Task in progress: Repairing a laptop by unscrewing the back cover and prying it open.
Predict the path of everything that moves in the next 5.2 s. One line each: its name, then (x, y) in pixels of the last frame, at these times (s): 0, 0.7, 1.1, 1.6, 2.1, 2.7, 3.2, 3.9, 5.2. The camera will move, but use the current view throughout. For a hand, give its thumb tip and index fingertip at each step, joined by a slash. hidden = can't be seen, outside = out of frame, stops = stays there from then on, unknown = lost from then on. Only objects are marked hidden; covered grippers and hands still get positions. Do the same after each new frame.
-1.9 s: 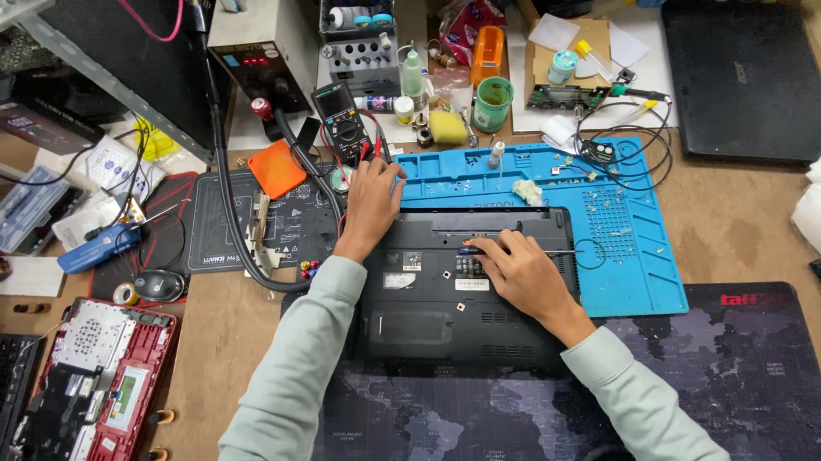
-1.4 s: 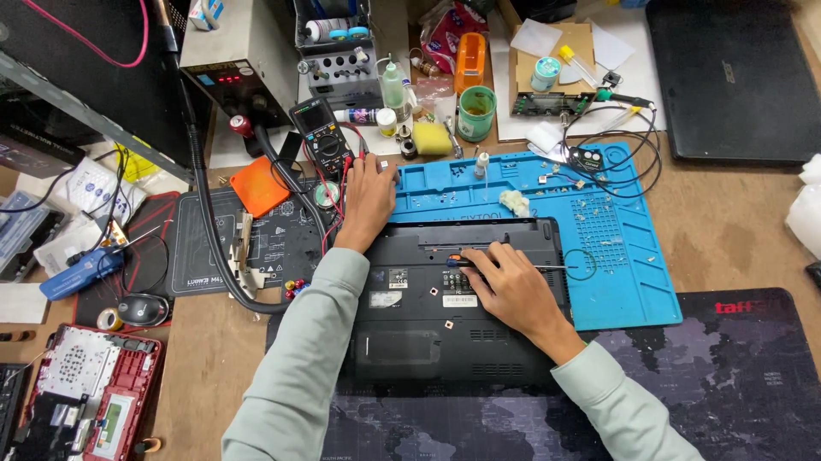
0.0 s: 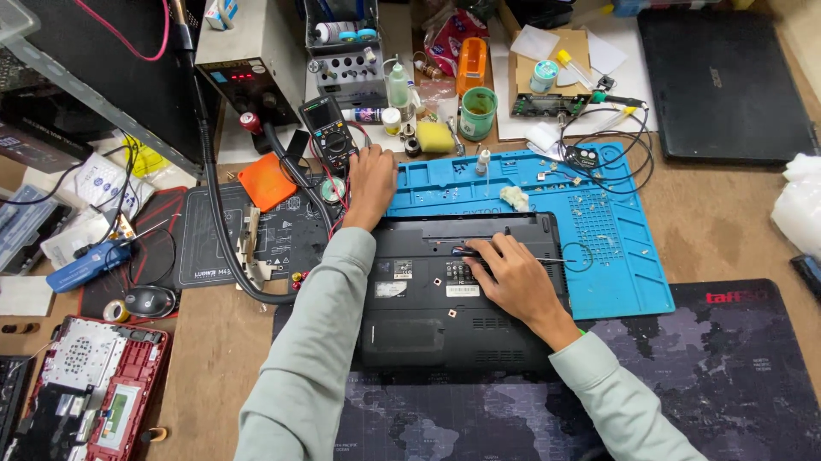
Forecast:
screwdriver with dark blue handle: (475, 252) (473, 251) (474, 251) (474, 250) (475, 252) (484, 247) (488, 228) (451, 230) (326, 191)
left hand: (393, 171)/(390, 169) (398, 172)/(390, 176) (399, 175)/(394, 176) (391, 177)/(392, 176) (400, 175)/(396, 175) (394, 213)/(391, 211) (396, 254)/(392, 238) (387, 249)/(388, 234) (358, 242)/(328, 205)
right hand: (470, 261)/(470, 246) (472, 258)/(471, 244) (471, 258)/(471, 244) (472, 258)/(471, 245) (472, 258)/(471, 243) (487, 251)/(475, 232) (504, 224)/(517, 213) (463, 226)/(472, 216) (334, 190)/(334, 164)

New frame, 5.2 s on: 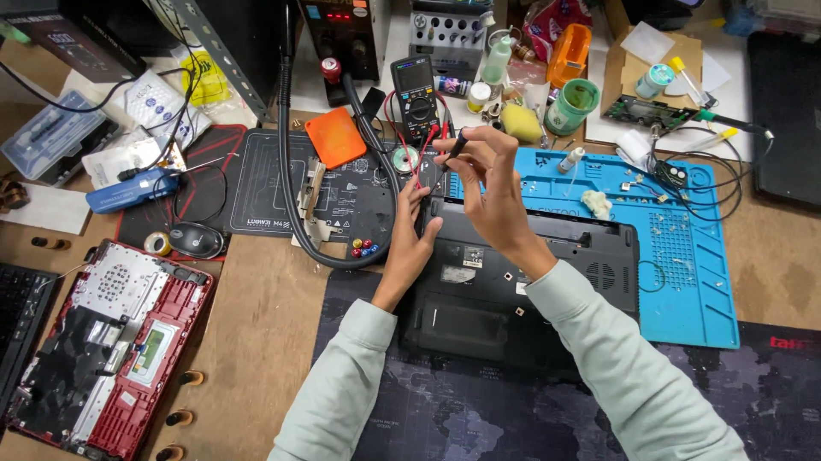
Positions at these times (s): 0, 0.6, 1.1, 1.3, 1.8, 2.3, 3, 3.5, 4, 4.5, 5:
screwdriver with dark blue handle: (448, 160) (429, 159) (424, 157) (416, 153) (422, 156) (422, 159) (426, 162) (435, 160) (544, 170) (597, 201) (610, 200)
left hand: (440, 218)/(415, 173) (436, 219)/(409, 175) (433, 216)/(411, 173) (433, 218)/(412, 173) (433, 216)/(418, 175) (433, 214)/(419, 174) (434, 215)/(421, 176) (435, 217)/(420, 177) (444, 219)/(447, 188) (472, 163)/(473, 158) (467, 149)/(470, 147)
right hand: (454, 160)/(468, 132) (416, 158)/(439, 134) (425, 145)/(429, 126) (401, 155)/(411, 136) (412, 149)/(427, 132) (419, 145)/(421, 129) (426, 149)/(426, 131) (433, 160)/(442, 136) (557, 166)/(569, 149) (625, 192)/(639, 185) (632, 193)/(645, 185)

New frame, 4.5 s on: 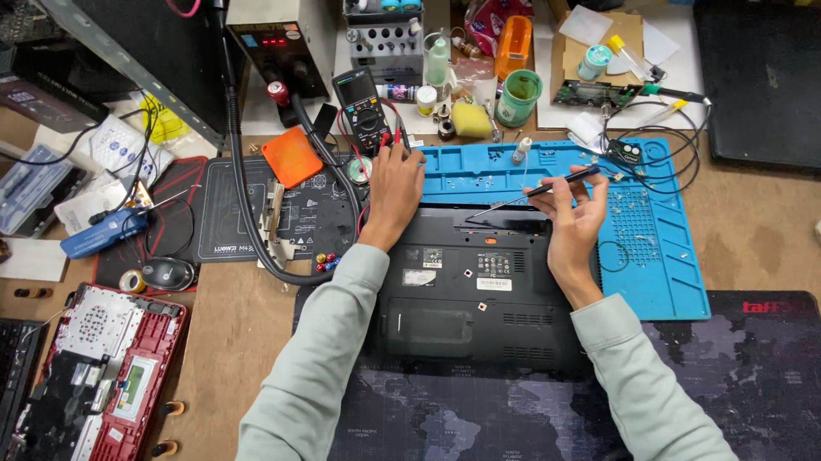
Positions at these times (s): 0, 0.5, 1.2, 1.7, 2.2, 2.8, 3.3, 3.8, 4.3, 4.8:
screwdriver with dark blue handle: (538, 191) (548, 189) (566, 183) (562, 181) (561, 183) (642, 194) (659, 180) (630, 179) (624, 177) (624, 176)
left hand: (421, 168)/(421, 162) (420, 154)/(422, 151) (465, 177)/(468, 176) (473, 178)/(479, 183) (474, 182)/(478, 192) (491, 189)/(491, 179) (582, 239)/(571, 197) (590, 240)/(573, 209) stops
right hand: (561, 179)/(576, 170) (566, 180)/(579, 170) (599, 178)/(608, 178) (600, 176)/(606, 176) (596, 175)/(605, 182) (682, 192)/(730, 187) (670, 176)/(718, 154) (634, 179)/(658, 155) (617, 169)/(653, 152) (636, 157)/(653, 142)

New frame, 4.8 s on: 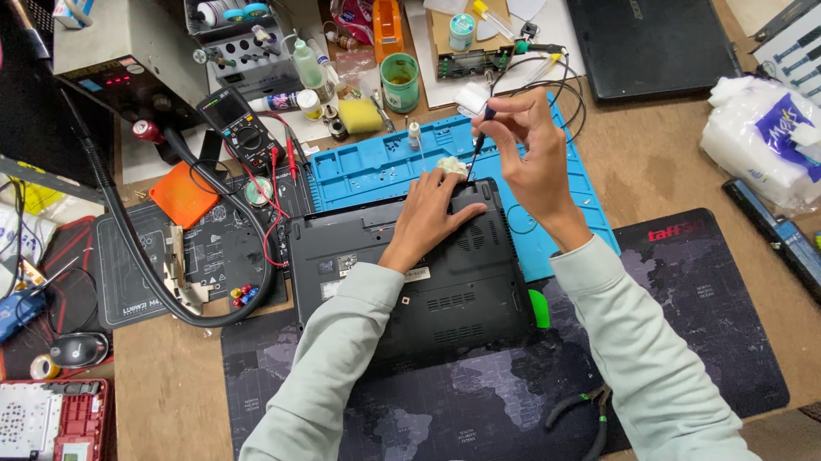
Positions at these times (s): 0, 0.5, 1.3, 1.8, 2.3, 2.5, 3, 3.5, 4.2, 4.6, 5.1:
screwdriver with dark blue handle: (478, 145) (479, 149) (475, 143) (483, 136) (490, 136) (488, 138) (489, 148) (514, 184) (533, 206) (575, 297) (581, 335)
left hand: (483, 209)/(464, 181) (483, 209)/(463, 181) (480, 207)/(464, 181) (337, 168)/(335, 165) (329, 163)/(326, 163) (329, 160)/(326, 163) (380, 179)/(374, 179) (442, 224)/(433, 209) (445, 233)/(439, 229) (526, 337)/(534, 279) (531, 345)/(542, 300)
right hand: (483, 123)/(493, 106) (476, 131)/(495, 113) (475, 130)/(485, 107) (486, 117)/(501, 93) (495, 115)/(513, 90) (493, 119)/(510, 95) (492, 133)/(512, 109) (534, 172)/(590, 150) (554, 190)/(618, 185) (584, 299)/(634, 278) (582, 339)/(609, 329)

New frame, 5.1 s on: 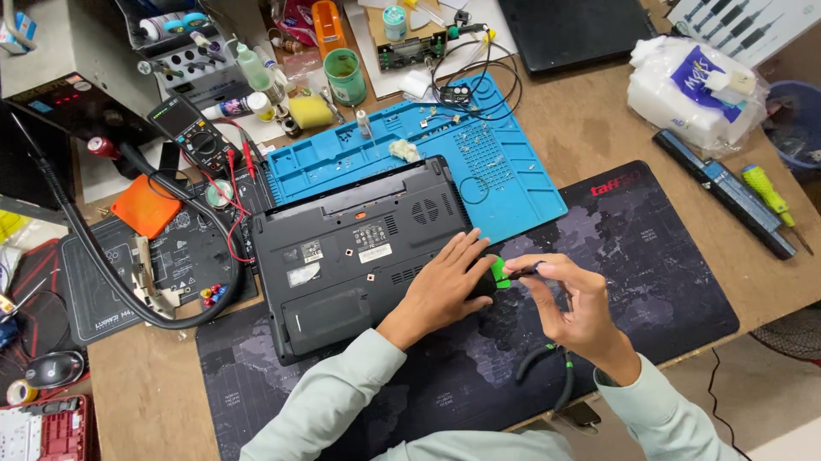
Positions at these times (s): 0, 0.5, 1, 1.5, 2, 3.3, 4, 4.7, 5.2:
screwdriver with dark blue handle: (518, 273) (517, 270) (512, 270) (515, 273) (520, 271) (502, 260) (410, 206) (396, 200) (401, 199)
left hand: (491, 303)/(495, 259) (491, 302)/(493, 259) (491, 302)/(493, 259) (491, 301)/(493, 258) (491, 301)/(493, 258) (490, 302)/(492, 259) (429, 262)/(421, 225) (284, 159)/(279, 156) (285, 159)/(283, 161)
right hand: (521, 278)/(539, 262) (525, 269)/(543, 259) (506, 278)/(526, 266) (507, 278)/(533, 269) (521, 275)/(543, 266) (507, 272)/(521, 257) (422, 213)/(403, 196) (395, 204)/(391, 197) (397, 202)/(394, 196)

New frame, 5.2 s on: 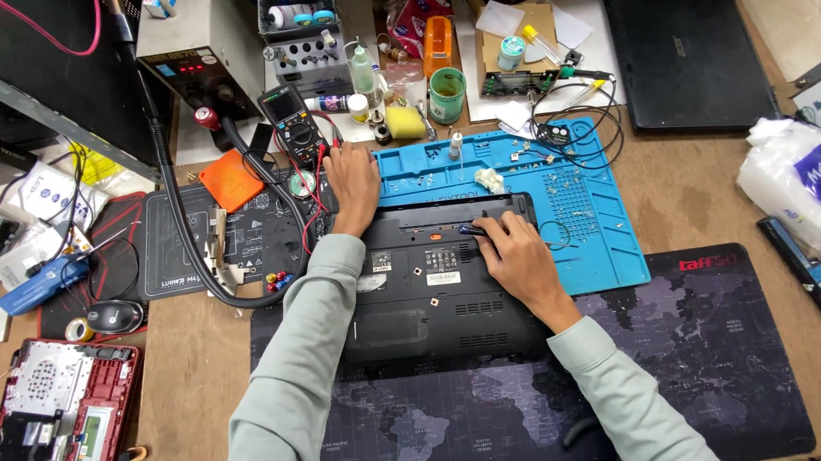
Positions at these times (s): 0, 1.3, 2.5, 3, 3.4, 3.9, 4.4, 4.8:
screwdriver with dark blue handle: (485, 233) (540, 223) (540, 219) (533, 220) (520, 230) (445, 299) (433, 306) (430, 305)
left hand: (369, 164)/(368, 166) (458, 247)/(463, 229) (459, 255)/(474, 233) (460, 257)/(475, 237) (460, 268)/(461, 237) (409, 291)/(431, 271) (413, 302)/(438, 290) (412, 307)/(439, 291)
right hand: (480, 235)/(478, 228) (553, 218)/(566, 207) (552, 211)/(564, 196) (550, 207)/(563, 194) (529, 226)/(578, 185) (451, 301)/(461, 284) (431, 307)/(444, 298) (439, 306)/(447, 303)

